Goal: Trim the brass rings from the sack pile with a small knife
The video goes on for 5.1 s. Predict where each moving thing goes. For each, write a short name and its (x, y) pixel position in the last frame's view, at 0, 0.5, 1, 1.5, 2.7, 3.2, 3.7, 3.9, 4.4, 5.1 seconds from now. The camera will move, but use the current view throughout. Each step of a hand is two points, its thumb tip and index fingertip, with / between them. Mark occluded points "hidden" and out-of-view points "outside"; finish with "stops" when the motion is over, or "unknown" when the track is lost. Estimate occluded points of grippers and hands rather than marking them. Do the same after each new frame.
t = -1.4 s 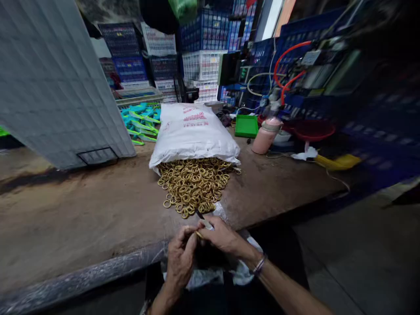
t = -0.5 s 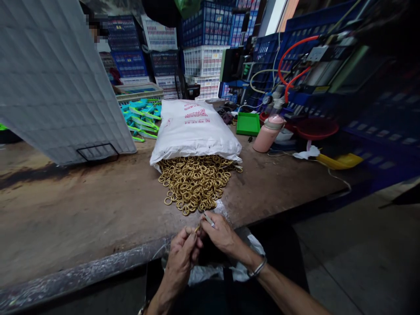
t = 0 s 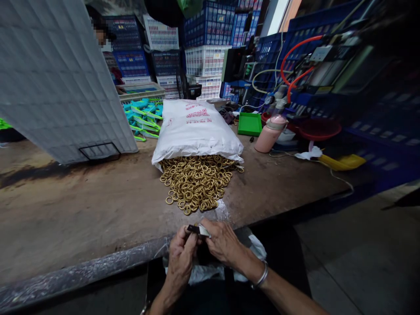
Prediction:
small knife with white-wrapped handle: (200, 230) (217, 203) (220, 197) (212, 208) (216, 210) (203, 222) (219, 200) (214, 198) (215, 200) (212, 210)
handful of brass rings: hidden (190, 253) (192, 246) hidden hidden hidden (197, 246) (195, 244) (195, 238) hidden
brass ring: hidden hidden hidden (199, 210) (202, 217) (194, 220) (199, 225) (198, 225) hidden hidden
left hand: (197, 230)/(198, 238) (194, 228)/(198, 235) (195, 225)/(196, 231) (201, 211)/(202, 214) (202, 219)/(203, 227) (199, 219)/(198, 225) (201, 222)/(208, 231) (200, 223)/(200, 220) (201, 219)/(200, 222) (203, 215)/(204, 221)
right hand: (209, 238)/(201, 232) (217, 205)/(214, 204) (215, 197)/(216, 204) (202, 210)/(204, 220) (208, 210)/(209, 218) (212, 230)/(203, 224) (221, 203)/(219, 202) (216, 201)/(217, 199) (218, 205)/(216, 202) (204, 209)/(206, 218)

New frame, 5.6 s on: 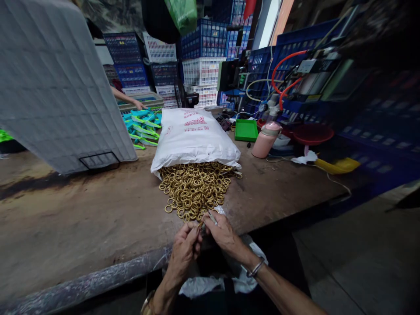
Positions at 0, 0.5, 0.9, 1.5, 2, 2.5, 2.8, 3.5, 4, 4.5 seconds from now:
small knife with white-wrapped handle: (212, 217) (202, 228) (221, 208) (217, 211) (210, 222) (210, 221) (211, 222) (204, 231) (222, 206) (215, 202)
left hand: (198, 225)/(199, 233) (198, 227)/(197, 232) (198, 229)/(203, 237) (197, 230)/(197, 233) (201, 230)/(202, 235) (200, 229)/(202, 236) (200, 227)/(200, 237) (201, 228)/(199, 233) (197, 232)/(200, 240) (192, 231)/(194, 238)
right hand: (205, 218)/(206, 227) (210, 235)/(202, 230) (223, 212)/(221, 211) (220, 215)/(217, 213) (203, 221)/(207, 229) (203, 220)/(206, 229) (202, 220)/(207, 230) (211, 239)/(205, 236) (222, 208)/(221, 209) (217, 206)/(217, 206)

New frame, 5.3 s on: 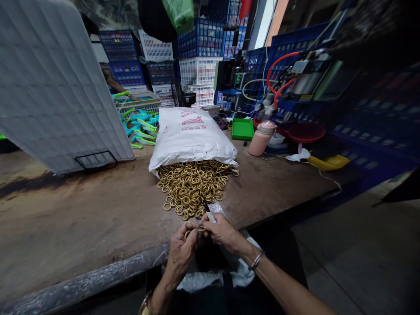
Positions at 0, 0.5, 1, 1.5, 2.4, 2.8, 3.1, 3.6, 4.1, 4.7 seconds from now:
small knife with white-wrapped handle: (209, 214) (207, 217) (207, 215) (209, 215) (206, 215) (186, 200) (183, 201) (203, 192) stops
handful of brass rings: hidden hidden hidden hidden (191, 261) (178, 251) (175, 246) (179, 236) hidden hidden
left hand: (198, 229)/(199, 228) (197, 225)/(200, 235) (197, 224)/(200, 234) (198, 226)/(200, 234) (196, 233)/(198, 240) (182, 230)/(185, 228) (176, 229)/(179, 230) (180, 215)/(184, 223) unknown
right hand: (201, 223)/(203, 226) (198, 220)/(202, 231) (199, 220)/(201, 229) (201, 217)/(200, 226) (211, 221)/(206, 219) (186, 204)/(188, 201) (189, 203)/(186, 202) (198, 195)/(198, 200) (201, 198)/(201, 197) (196, 195)/(201, 202)

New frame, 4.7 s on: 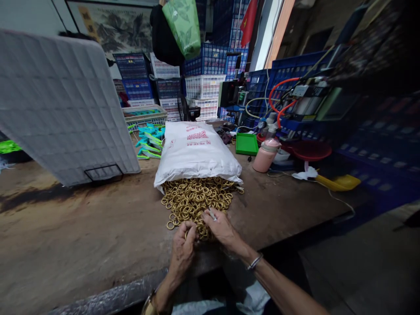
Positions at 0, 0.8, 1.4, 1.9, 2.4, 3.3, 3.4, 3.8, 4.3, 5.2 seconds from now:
small knife with white-wrapped handle: (211, 214) (205, 218) (197, 230) (208, 218) (202, 222) (205, 227) (202, 228) (206, 224) (202, 229) (203, 226)
handful of brass rings: hidden (188, 251) (190, 249) (190, 263) (184, 257) hidden hidden hidden hidden (188, 263)
brass ring: (200, 223) (194, 228) (187, 230) (182, 248) hidden hidden hidden hidden hidden hidden
left hand: (196, 225)/(197, 229) (193, 229)/(195, 237) (192, 229)/(191, 230) (191, 234)/(189, 241) (187, 232)/(188, 235) (189, 237)/(185, 240) (190, 238)/(188, 236) (188, 235)/(187, 237) (188, 236)/(187, 234) (189, 237)/(189, 242)
right hand: (201, 216)/(205, 223) (196, 221)/(197, 229) (208, 238)/(200, 233) (211, 226)/(207, 225) (191, 228)/(191, 239) (196, 231)/(193, 232) (195, 229)/(193, 233) (197, 227)/(194, 229) (193, 230)/(193, 236) (194, 226)/(197, 235)

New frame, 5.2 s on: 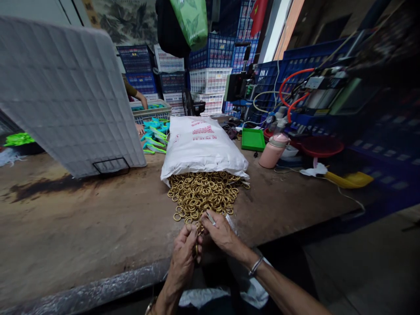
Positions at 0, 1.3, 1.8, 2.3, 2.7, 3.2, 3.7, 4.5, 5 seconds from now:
small knife with white-wrapped handle: (211, 218) (220, 219) (214, 227) (226, 219) (229, 233) (225, 232) (223, 235) (213, 246) (221, 224)
handful of brass rings: (196, 252) (221, 299) hidden hidden hidden hidden hidden hidden hidden
brass ring: hidden hidden hidden hidden (217, 239) (215, 243) (214, 246) (207, 246) (214, 247)
left hand: (198, 228)/(197, 233) (230, 277)/(225, 285) unknown
right hand: (202, 218)/(204, 227) (222, 223)/(218, 223) (214, 232)/(215, 229) (220, 219)/(222, 226) (221, 235)/(224, 245) (217, 236)/(219, 244) (216, 240)/(215, 245) (222, 253)/(214, 251) (224, 229)/(220, 226)

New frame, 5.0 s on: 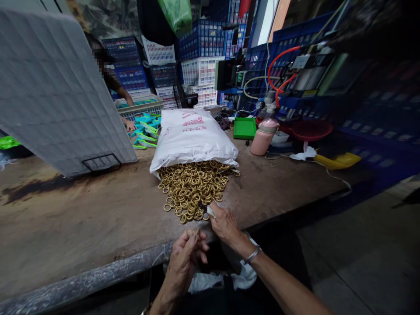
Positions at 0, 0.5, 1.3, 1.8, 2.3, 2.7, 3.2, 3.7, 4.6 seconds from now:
small knife with white-wrapped handle: (209, 211) (207, 208) (210, 217) (208, 222) (209, 220) (198, 234) (206, 224) (199, 234) (206, 209)
brass ring: (198, 232) (192, 247) hidden hidden hidden hidden hidden hidden (182, 253)
brass ring: hidden hidden (200, 230) (198, 229) (198, 228) (189, 234) (196, 233) (189, 233) (188, 242)
left hand: (197, 235)/(200, 240) (190, 228)/(194, 235) (199, 232)/(204, 228) (197, 230)/(201, 241) (196, 230)/(197, 237) (194, 232)/(195, 238) (196, 233)/(197, 242) (193, 233)/(194, 240) (186, 232)/(188, 231)
right hand: (212, 215)/(208, 213) (209, 211)/(206, 210) (202, 226)/(202, 227) (199, 225)/(202, 230) (204, 222)/(204, 228) (208, 240)/(198, 234) (211, 231)/(205, 227) (207, 240)/(197, 236) (212, 214)/(209, 210)

